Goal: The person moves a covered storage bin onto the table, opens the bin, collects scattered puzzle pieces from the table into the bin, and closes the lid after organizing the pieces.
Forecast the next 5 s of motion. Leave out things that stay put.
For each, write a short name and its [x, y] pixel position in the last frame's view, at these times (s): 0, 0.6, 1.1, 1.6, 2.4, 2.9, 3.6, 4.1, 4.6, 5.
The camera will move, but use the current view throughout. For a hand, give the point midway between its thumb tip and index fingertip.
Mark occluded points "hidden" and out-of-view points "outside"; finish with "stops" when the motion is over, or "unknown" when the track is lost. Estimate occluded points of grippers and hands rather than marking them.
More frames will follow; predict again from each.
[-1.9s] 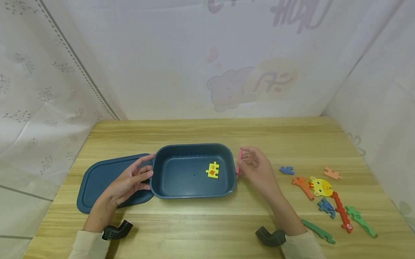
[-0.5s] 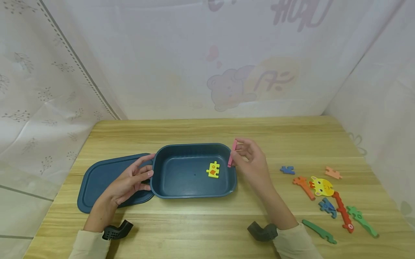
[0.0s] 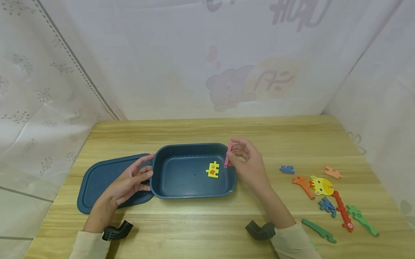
long pink puzzle piece: [228, 154] [225, 153] [222, 158] [219, 160] [205, 163] stops
right hand: [236, 147] [231, 150] [225, 156] [225, 160] [233, 160] [239, 165] [250, 172] [262, 182] [273, 191] [284, 198]

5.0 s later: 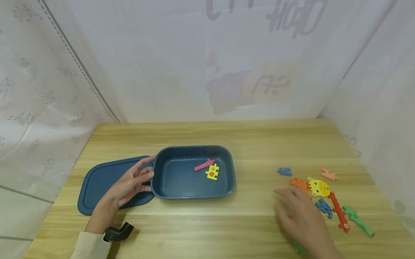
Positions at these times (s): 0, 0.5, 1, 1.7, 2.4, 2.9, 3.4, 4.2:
long dark green puzzle piece: [317, 230] [317, 230] [317, 230] [317, 230] [317, 230] [317, 230] [316, 234] [306, 217]
right hand: [282, 199] [290, 207] [293, 214] [291, 223] [311, 233] [313, 232] [313, 231] [305, 213]

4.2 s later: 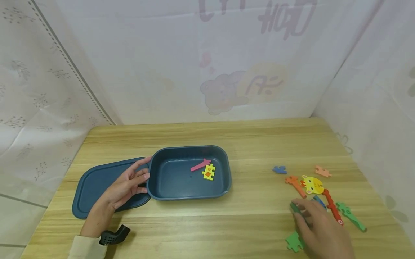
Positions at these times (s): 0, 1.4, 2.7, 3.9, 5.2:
long dark green puzzle piece: [300, 214] [275, 195] [259, 179] [250, 165] [228, 159]
right hand: [300, 210] [282, 187] [268, 170] [258, 156] [237, 151]

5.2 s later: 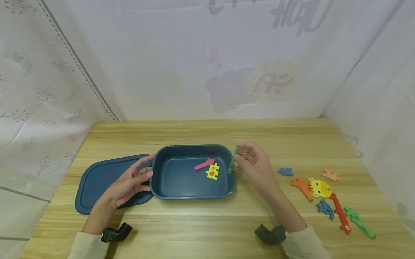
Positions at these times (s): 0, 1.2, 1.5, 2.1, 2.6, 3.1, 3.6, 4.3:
long dark green puzzle piece: [233, 160] [219, 159] [216, 160] [216, 163] [201, 191] stops
right hand: [242, 152] [225, 154] [222, 157] [219, 164] [219, 165] [226, 164] [239, 166] [255, 173]

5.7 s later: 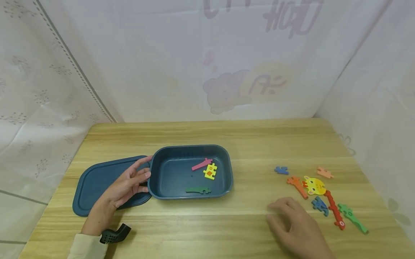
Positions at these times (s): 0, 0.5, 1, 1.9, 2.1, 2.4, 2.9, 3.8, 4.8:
light green square puzzle piece: [294, 243] [294, 243] [294, 243] [297, 243] [296, 243] [296, 241] [295, 236] [285, 219] [275, 207]
right hand: [273, 215] [280, 228] [285, 237] [295, 244] [295, 245] [294, 244] [293, 238] [285, 220] [278, 206]

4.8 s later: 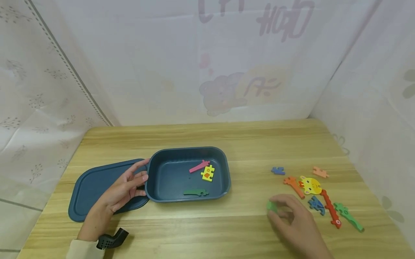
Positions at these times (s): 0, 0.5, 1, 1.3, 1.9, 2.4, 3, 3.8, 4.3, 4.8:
light green square puzzle piece: [272, 206] [271, 200] [272, 190] [271, 186] [266, 184] [261, 179] [257, 175] [248, 171] [243, 169] [239, 163]
right hand: [276, 206] [276, 200] [277, 189] [277, 185] [273, 181] [268, 177] [263, 172] [253, 170] [248, 167] [245, 160]

